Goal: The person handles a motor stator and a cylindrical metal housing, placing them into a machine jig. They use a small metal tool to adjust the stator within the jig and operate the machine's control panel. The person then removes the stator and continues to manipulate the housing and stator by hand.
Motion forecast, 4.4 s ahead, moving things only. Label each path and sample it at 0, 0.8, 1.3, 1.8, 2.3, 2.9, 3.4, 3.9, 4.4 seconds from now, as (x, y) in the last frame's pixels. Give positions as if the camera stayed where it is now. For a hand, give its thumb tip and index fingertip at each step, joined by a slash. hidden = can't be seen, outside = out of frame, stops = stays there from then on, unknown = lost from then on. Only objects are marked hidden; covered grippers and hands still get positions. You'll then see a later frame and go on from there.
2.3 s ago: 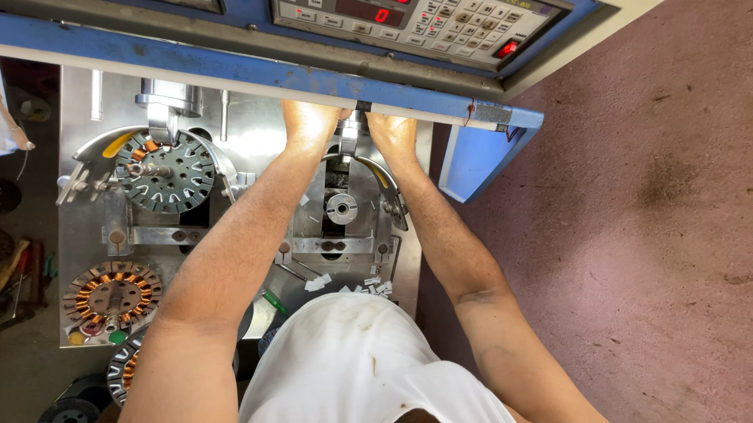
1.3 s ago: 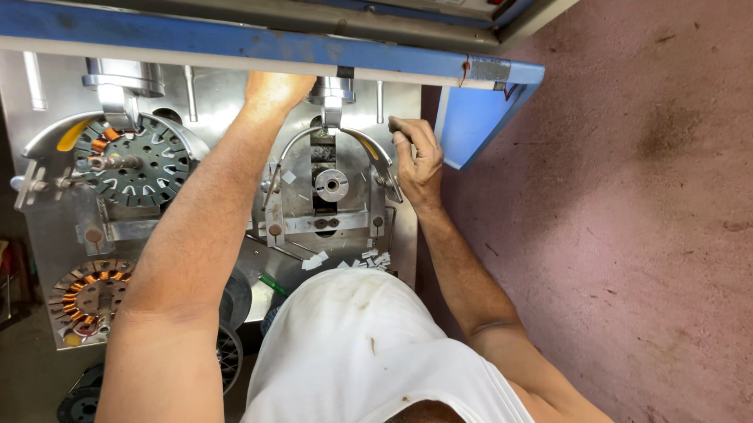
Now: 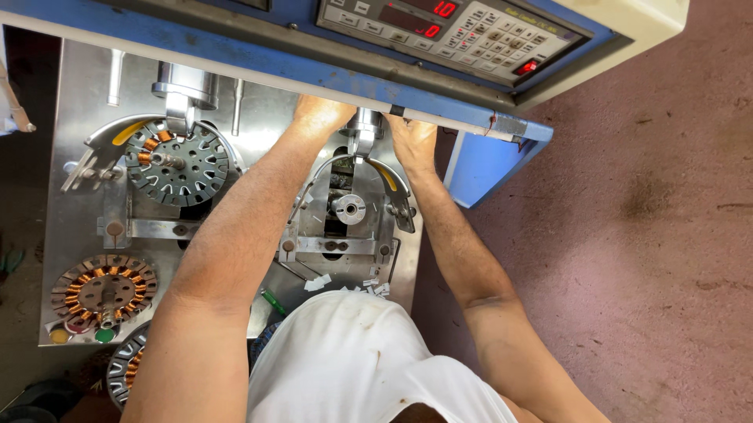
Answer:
right hand: (383, 106)/(390, 96) (374, 107)/(387, 95) (374, 105)/(383, 94) (373, 105)/(384, 96) (367, 102)/(384, 97) (368, 102)/(388, 94) stops

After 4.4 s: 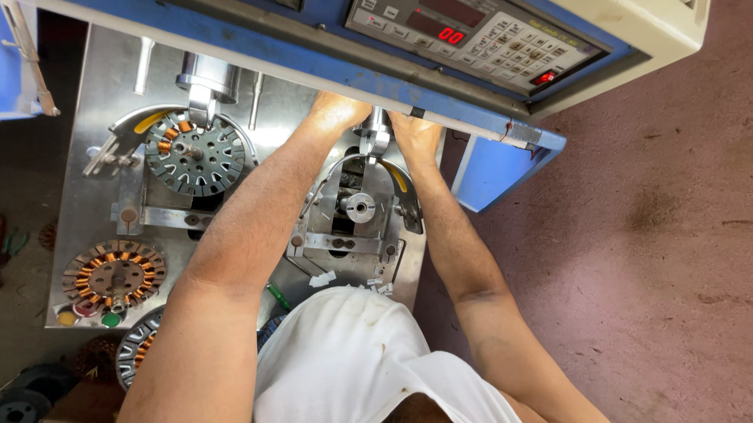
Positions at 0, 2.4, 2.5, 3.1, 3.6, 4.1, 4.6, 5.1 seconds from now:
small metal hex key: (399, 258) (431, 239) (438, 219) hidden hidden hidden hidden hidden
left hand: (373, 81)/(369, 72) (401, 121)/(373, 81) (401, 119)/(371, 76) (397, 126)/(371, 72) (396, 126)/(370, 72) (393, 126)/(369, 69) stops
right hand: (385, 97)/(399, 89) (428, 234)/(435, 225) (435, 220)/(442, 207) (413, 98)/(415, 90) (413, 97)/(411, 89) (407, 105)/(400, 100) (394, 101)/(397, 105) (394, 98)/(400, 100)

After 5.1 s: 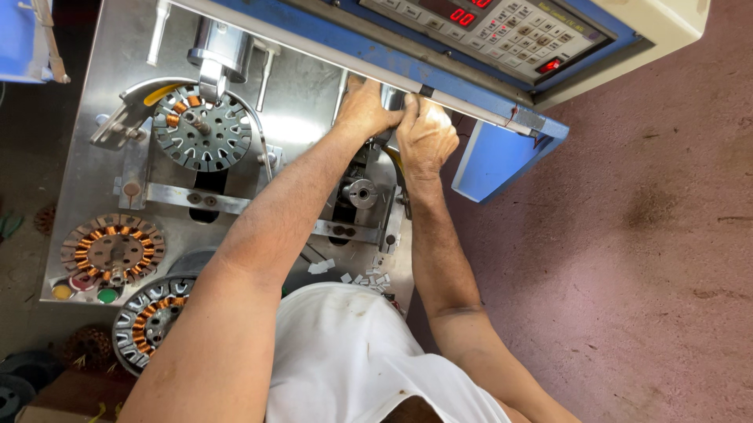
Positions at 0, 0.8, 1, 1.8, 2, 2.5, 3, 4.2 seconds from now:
grey motor stator with copper coil ring and shaft: (155, 323) (155, 323) (155, 323) (214, 331) (177, 372) outside (245, 412) (245, 421)
right hand: (410, 93)/(415, 95) (416, 228)/(422, 225) (417, 221)/(420, 213) (279, 366)/(267, 326) (187, 403)/(166, 390) outside (290, 376)/(271, 380) (328, 375)/(321, 331)

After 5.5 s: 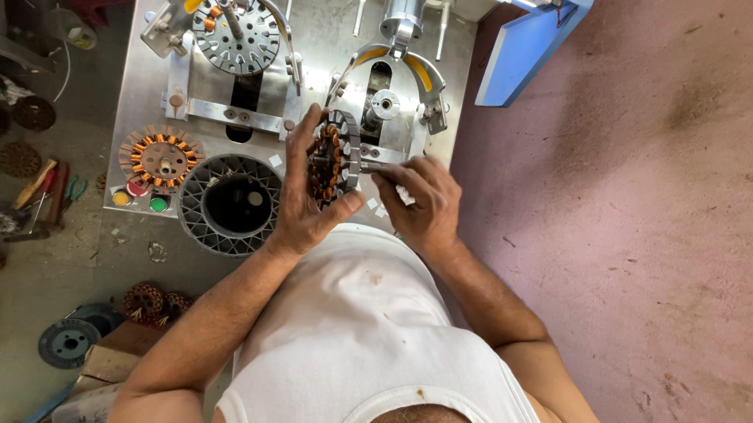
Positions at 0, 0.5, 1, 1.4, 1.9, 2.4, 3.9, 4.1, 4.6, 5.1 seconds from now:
grey motor stator with copper coil ring and shaft: (335, 161) (349, 164) (403, 110) (399, 91) (397, 91) (396, 93) (393, 103) stops
left hand: (358, 199)/(312, 113) (335, 181)/(330, 112) (367, 112)/(370, 96) (377, 94)/(366, 76) (374, 87)/(367, 72) (374, 92)/(369, 78) (387, 100)/(368, 88) (387, 99)/(369, 89) (388, 97)/(369, 86) (389, 96)/(375, 81)
right hand: (376, 179)/(380, 172) (387, 180)/(382, 167) (415, 116)/(422, 106) (410, 90)/(416, 80) (405, 90)/(413, 77) (403, 95)/(409, 77) (393, 129)/(420, 67) stops

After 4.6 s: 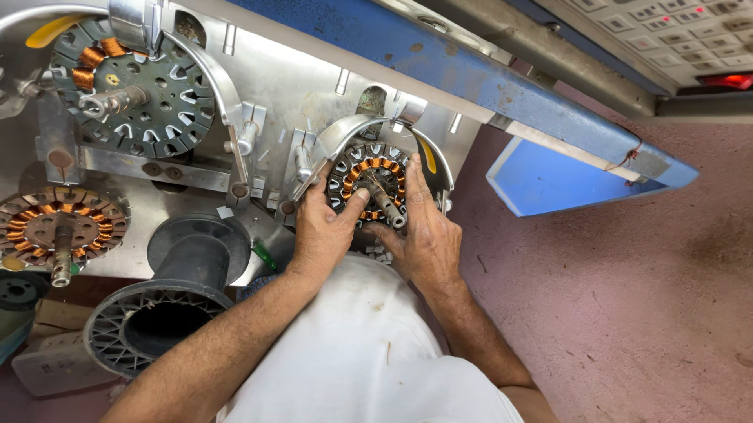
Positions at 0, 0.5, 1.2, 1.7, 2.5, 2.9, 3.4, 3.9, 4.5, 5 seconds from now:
grey motor stator with copper coil ring and shaft: (373, 186) (372, 180) (378, 175) (384, 179) (375, 176) (375, 176) (375, 176) (369, 172) (370, 170) (366, 166)
small metal hex key: hidden hidden hidden hidden (453, 218) (415, 287) (385, 239) (398, 235) (405, 229) (398, 225)
left hand: (364, 194)/(341, 159) (367, 193)/(350, 156) (373, 197)/(359, 159) (377, 198)/(358, 157) (344, 218)/(345, 193) (406, 292)/(416, 275) (384, 237)/(384, 239) (363, 198)/(356, 187) (371, 195)/(360, 192) (364, 192)/(354, 189)
right hand: (367, 233)/(415, 162) (369, 230)/(420, 163) (368, 231)/(426, 169) (400, 241)/(448, 206) (461, 238)/(467, 238) (423, 283)/(430, 274) (386, 266)/(395, 250) (396, 245)/(394, 227) (402, 234)/(400, 215) (398, 231)/(400, 213)

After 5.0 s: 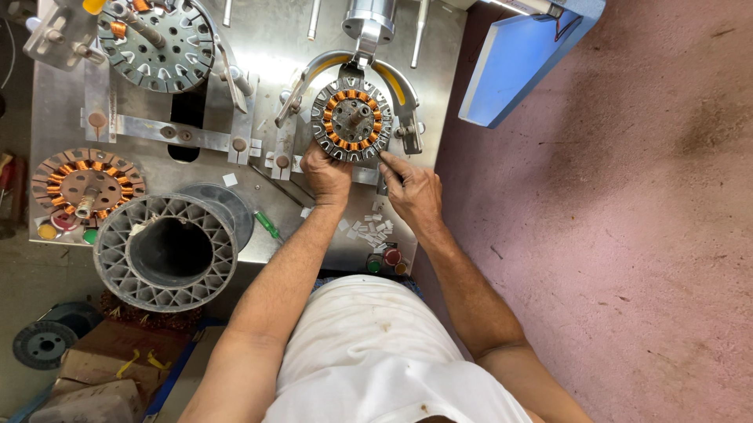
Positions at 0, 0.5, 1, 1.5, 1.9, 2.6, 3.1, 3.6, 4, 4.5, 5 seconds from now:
small metal hex key: (384, 162) (383, 158) (382, 159) (379, 161) (383, 159) (384, 158) (383, 158) (379, 154) (386, 162) (401, 171) (401, 163)
left hand: (352, 142)/(343, 140) (351, 141)/(342, 139) (350, 142)/(340, 138) (350, 142)/(340, 138) (350, 142)/(340, 141) (349, 145)/(339, 151) (346, 145)/(337, 141) (344, 142)/(337, 137) (366, 151)/(351, 132) (347, 158)/(337, 147) (385, 169)/(334, 83)
right hand: (383, 166)/(384, 152) (390, 170)/(381, 149) (380, 163)/(380, 151) (382, 166)/(380, 158) (384, 163)/(382, 150) (384, 164)/(383, 148) (384, 163)/(381, 148) (381, 158)/(377, 152) (389, 153)/(383, 157) (395, 175)/(396, 161) (399, 172)/(398, 157)

